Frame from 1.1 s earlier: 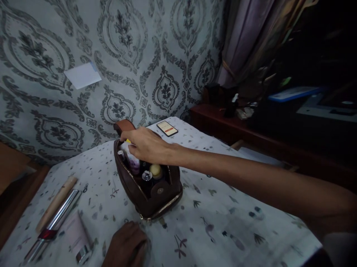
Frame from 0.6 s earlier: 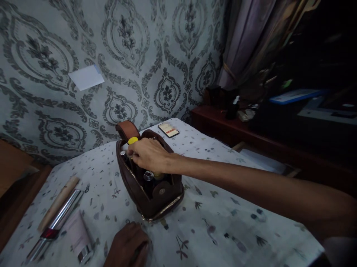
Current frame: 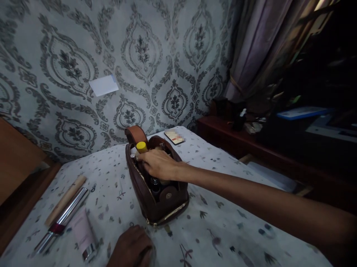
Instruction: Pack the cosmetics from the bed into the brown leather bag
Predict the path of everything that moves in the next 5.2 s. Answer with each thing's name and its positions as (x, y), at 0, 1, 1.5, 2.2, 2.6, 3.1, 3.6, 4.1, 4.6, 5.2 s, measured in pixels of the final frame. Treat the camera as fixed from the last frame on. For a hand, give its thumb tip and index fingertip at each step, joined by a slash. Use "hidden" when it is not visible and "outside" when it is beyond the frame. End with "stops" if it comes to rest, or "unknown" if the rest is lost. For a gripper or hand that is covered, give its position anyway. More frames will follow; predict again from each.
right hand: (146, 164)/(140, 165) (142, 170)/(139, 167) (146, 183)/(145, 175) (144, 181)/(141, 171) (143, 182)/(141, 170) (144, 182)/(142, 169) (142, 174)/(141, 165) unknown

